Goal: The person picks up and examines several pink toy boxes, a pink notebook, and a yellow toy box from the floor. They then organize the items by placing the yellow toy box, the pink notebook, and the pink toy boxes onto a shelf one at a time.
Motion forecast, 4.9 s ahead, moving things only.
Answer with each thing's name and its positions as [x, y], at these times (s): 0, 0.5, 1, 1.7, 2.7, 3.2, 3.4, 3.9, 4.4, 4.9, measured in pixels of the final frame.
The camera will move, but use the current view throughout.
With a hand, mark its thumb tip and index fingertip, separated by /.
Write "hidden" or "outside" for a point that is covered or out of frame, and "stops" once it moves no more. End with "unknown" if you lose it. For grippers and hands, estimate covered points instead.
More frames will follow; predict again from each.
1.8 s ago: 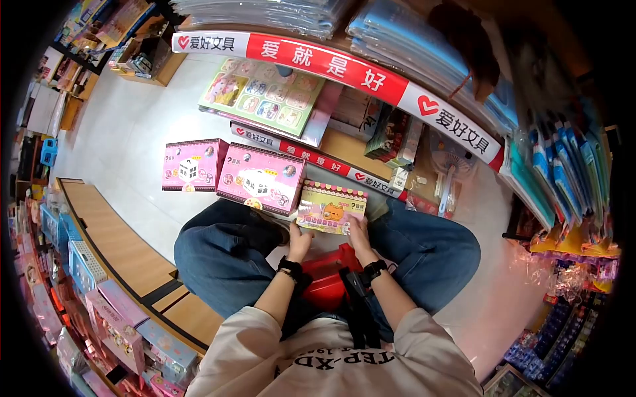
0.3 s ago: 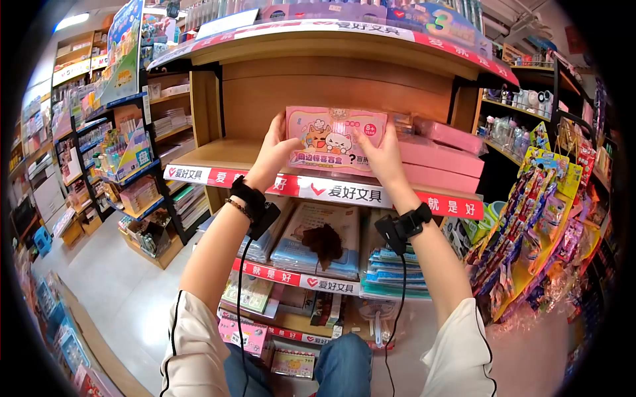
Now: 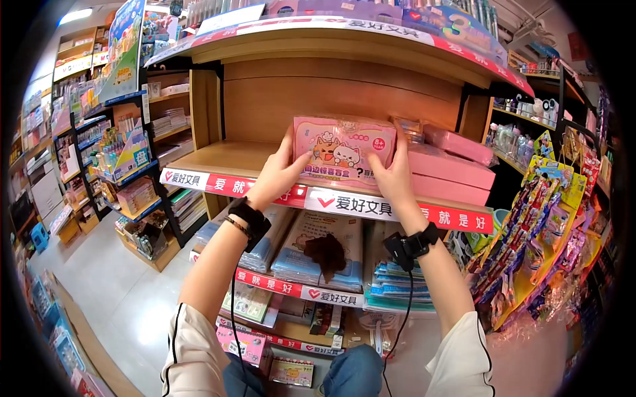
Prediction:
yellow-topped pink cartoon toy box: [344, 151] [348, 154] hidden hidden hidden hidden [348, 164] stops
yellow-topped pink cartoon toy box: [291, 372] [291, 372] [291, 372] [295, 371] [312, 362] [313, 341] [319, 329] [333, 108] [354, 102] [362, 87]
left hand: [308, 156]/[295, 127] [300, 167]/[293, 136] [278, 384]/[280, 382] [274, 384]/[273, 382] [298, 381]/[288, 364] [277, 384]/[257, 350] [280, 389]/[237, 346] [280, 175]/[222, 111] [306, 128]/[278, 68] [308, 88]/[311, 93]
right hand: [371, 150]/[394, 122] [387, 152]/[401, 127] [291, 363]/[291, 352] [306, 379]/[311, 373] [334, 363]/[333, 364] [359, 367]/[361, 353] [368, 382]/[390, 340] [424, 152]/[438, 82] [412, 122]/[435, 81] [409, 93]/[404, 102]

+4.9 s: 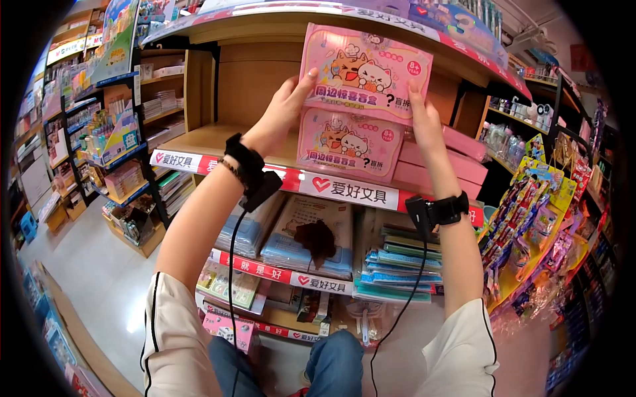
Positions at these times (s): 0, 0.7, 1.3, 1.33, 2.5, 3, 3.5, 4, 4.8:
yellow-topped pink cartoon toy box: [365, 74] [360, 77] [368, 90] [369, 94] hidden hidden hidden hidden hidden
bright pink toy box with dark trim: [228, 331] [228, 331] [228, 331] [228, 331] [225, 333] [249, 342] [249, 360] [261, 377] [268, 384]
left hand: [312, 71]/[313, 77] [309, 85]/[313, 93] [287, 144]/[291, 138] [262, 172]/[268, 158] [213, 353]/[206, 342] [258, 369]/[251, 353] [246, 370]/[248, 367] [250, 379]/[254, 377] [251, 378]/[255, 375]
right hand: [412, 84]/[405, 93] [393, 93]/[399, 96] [386, 99]/[397, 114] [388, 110]/[397, 119] [251, 342]/[254, 340] [293, 354]/[285, 353] [292, 371]/[285, 371] [299, 373]/[292, 378] [301, 377]/[293, 383]

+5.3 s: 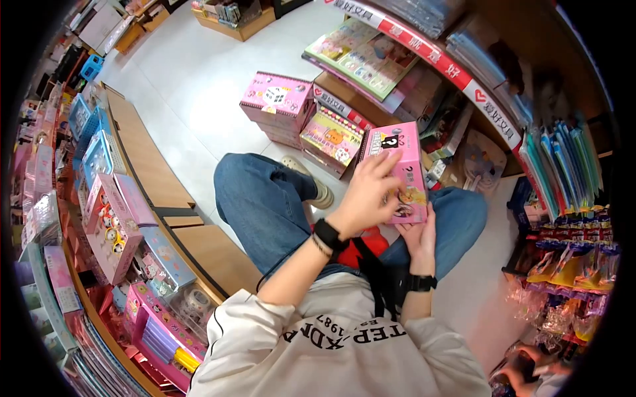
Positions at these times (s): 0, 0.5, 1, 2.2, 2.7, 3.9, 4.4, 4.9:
bright pink toy box with dark trim: [396, 171] [496, 109] hidden hidden hidden hidden hidden hidden
left hand: [388, 197]/[399, 191] [464, 185]/[470, 191] unknown
right hand: [431, 203]/[412, 196] [530, 185]/[515, 163] unknown

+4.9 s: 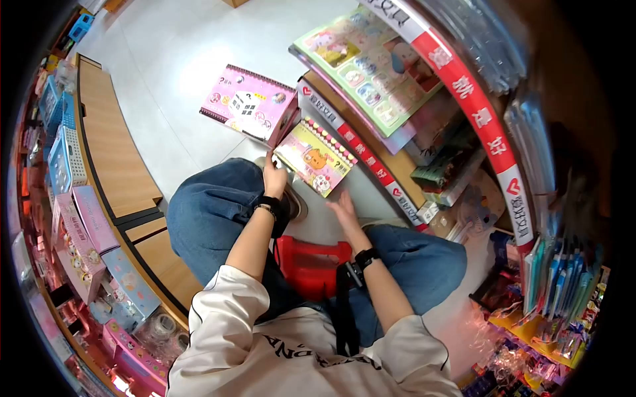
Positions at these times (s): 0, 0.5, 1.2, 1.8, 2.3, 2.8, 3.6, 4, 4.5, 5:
yellow-topped pink cartoon toy box: [315, 159] [319, 170] [366, 199] [342, 257] hidden hidden hidden hidden hidden hidden
left hand: [279, 169]/[272, 150] [287, 189]/[286, 171] [322, 231]/[296, 174] [302, 287]/[272, 248] unknown
right hand: [328, 200]/[344, 187] [347, 190]/[347, 185] [412, 224]/[411, 208] [395, 272]/[389, 252] unknown

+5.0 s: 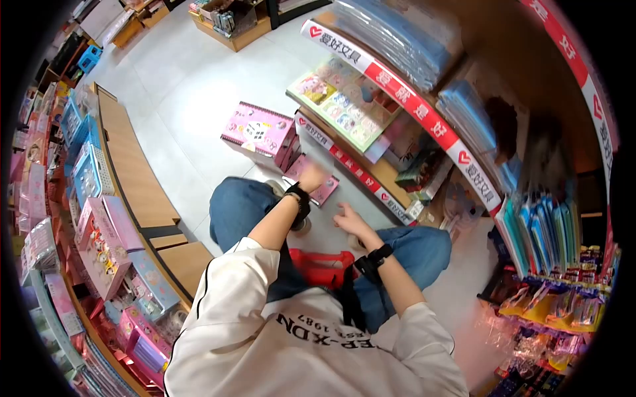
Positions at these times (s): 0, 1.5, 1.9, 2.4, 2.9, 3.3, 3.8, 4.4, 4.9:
bright pink toy box with dark trim: [312, 181] [335, 189] [359, 195] [439, 198] hidden hidden hidden hidden hidden
left hand: [322, 173]/[318, 170] [326, 186]/[317, 181] [366, 269]/[370, 227] [332, 302]/[202, 275] unknown
right hand: [333, 218]/[337, 205] [345, 218]/[345, 215] [373, 234]/[381, 216] [488, 354]/[591, 316] unknown

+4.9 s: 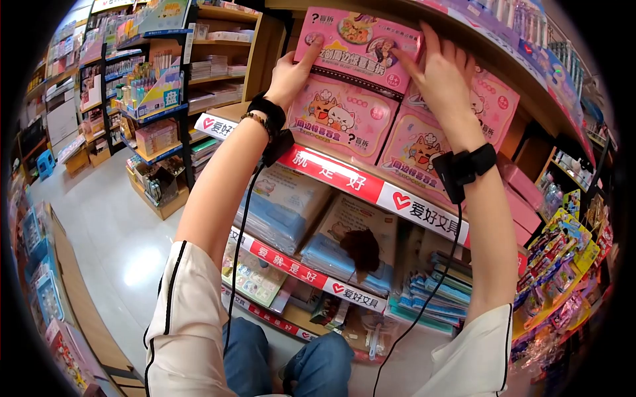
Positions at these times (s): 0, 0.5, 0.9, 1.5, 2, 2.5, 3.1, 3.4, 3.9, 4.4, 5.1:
left hand: [318, 45]/[314, 58] [325, 47]/[309, 61] [330, 63]/[304, 65] [326, 82]/[303, 81] [312, 119]/[291, 92] [293, 125]/[295, 93] [294, 126]/[294, 92] [293, 127]/[293, 91] [292, 124]/[288, 89] [291, 126]/[286, 97] [291, 77]/[293, 69]
right hand: [396, 54]/[426, 27] [397, 54]/[420, 35] [399, 76]/[420, 30] [398, 84]/[419, 28] [394, 84]/[428, 33] [363, 177]/[389, 135] [362, 166]/[383, 131] [361, 174]/[381, 136] [356, 176]/[381, 135] [358, 163]/[380, 128] [401, 119]/[409, 98]

